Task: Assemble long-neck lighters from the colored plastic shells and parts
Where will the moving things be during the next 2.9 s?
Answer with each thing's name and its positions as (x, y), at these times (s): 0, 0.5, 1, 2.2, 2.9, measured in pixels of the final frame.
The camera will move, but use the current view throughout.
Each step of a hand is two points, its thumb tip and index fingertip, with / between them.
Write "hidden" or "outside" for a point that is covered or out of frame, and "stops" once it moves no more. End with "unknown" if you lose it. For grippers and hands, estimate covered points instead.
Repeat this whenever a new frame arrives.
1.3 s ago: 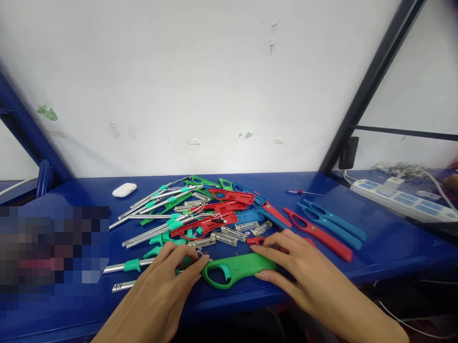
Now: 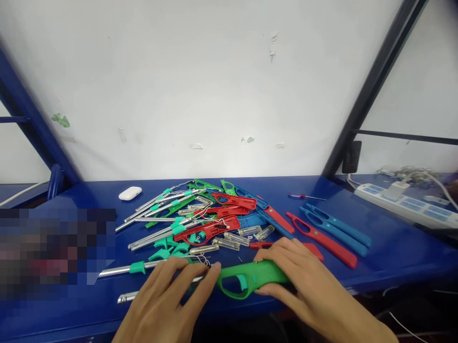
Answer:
green long-neck lighter: (252, 276) (253, 272) (253, 282) (383, 204) hidden
left hand: (187, 289)/(218, 265) (194, 279)/(203, 264) (191, 281)/(209, 270) (185, 269)/(209, 256) (204, 268)/(216, 242)
right hand: (258, 289)/(254, 267) (264, 283)/(255, 259) (264, 300)/(251, 264) (381, 209)/(391, 205) unknown

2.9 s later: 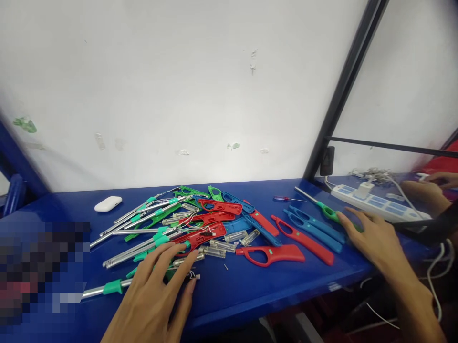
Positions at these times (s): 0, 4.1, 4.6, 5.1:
red lighter shell half: (222, 207) (228, 288) stops
metal neck tube with teal collar and wires: (112, 288) hidden (118, 277) (148, 299)

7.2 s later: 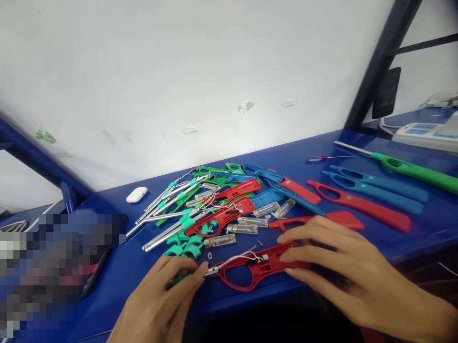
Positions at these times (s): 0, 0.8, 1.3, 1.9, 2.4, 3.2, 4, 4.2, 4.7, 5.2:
teal plastic trigger: hidden hidden hidden (184, 261) (181, 263) (238, 269) (246, 269) (246, 268) (250, 267) (251, 267)
left hand: (207, 286)/(217, 271) (200, 279)/(212, 270) (201, 277)/(216, 263) (186, 249)/(185, 250) (188, 244)/(185, 250) (218, 271)/(232, 264) (219, 266)/(239, 264) (220, 265)/(238, 264) (220, 267)/(242, 263) (220, 268)/(242, 262)
right hand: (294, 268)/(280, 265) (252, 254)/(254, 252) (266, 275)/(249, 270) (269, 264)/(254, 267) (267, 266)/(253, 267) (267, 265)/(251, 262) (267, 267)/(254, 260) (266, 266)/(254, 260) (268, 268)/(256, 263) (263, 267)/(258, 257)

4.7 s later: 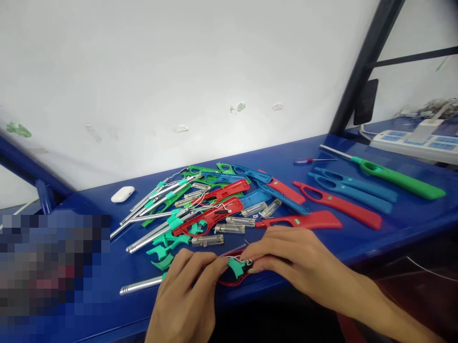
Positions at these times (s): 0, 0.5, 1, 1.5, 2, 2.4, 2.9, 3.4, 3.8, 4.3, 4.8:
metal neck tube with teal collar and wires: (168, 277) (168, 277) (169, 278) (168, 287) (169, 282) (171, 277) (172, 272) (171, 273) (172, 274) (172, 274) (178, 270)
left hand: (207, 267)/(228, 263) (207, 268)/(229, 261) (208, 269)/(229, 259) (214, 272)/(232, 263) (204, 267)/(232, 255) (207, 262)/(232, 253) (208, 260)/(234, 252) (224, 278)/(240, 252) (227, 280)/(240, 256) (220, 278)/(239, 258) (187, 270)/(200, 257)
right hand: (253, 266)/(242, 262) (248, 265)/(244, 256) (250, 257)/(254, 264) (250, 261)/(257, 266) (249, 259)/(255, 261) (250, 257)/(253, 261) (249, 260)/(254, 261) (250, 260)/(253, 262) (252, 256)/(250, 255) (250, 258)/(247, 256) (249, 280)/(233, 264)

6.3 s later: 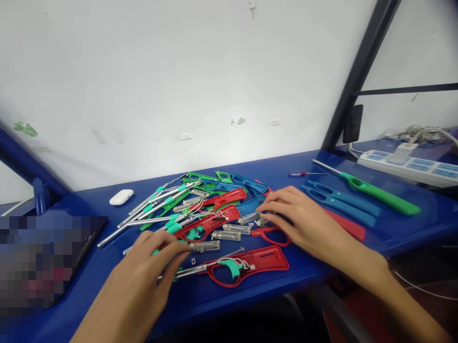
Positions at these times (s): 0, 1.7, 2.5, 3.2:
clear plastic fuel tank: (237, 229) (233, 228) (204, 205) (199, 206)
left hand: (187, 250)/(191, 250) (169, 215)/(175, 219) (178, 193)/(180, 199) (178, 196)/(182, 198)
right hand: (265, 215)/(258, 215) (239, 231)/(242, 229) (208, 210)/(204, 209) (200, 212)/(197, 215)

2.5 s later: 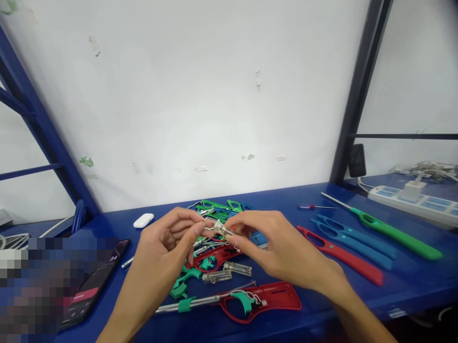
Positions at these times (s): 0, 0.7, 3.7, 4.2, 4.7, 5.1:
clear plastic fuel tank: (226, 232) (223, 232) (264, 210) (272, 283) stops
right hand: (227, 236)/(223, 236) (223, 238)/(219, 240) (262, 218)/(260, 218) (276, 272)/(285, 301) stops

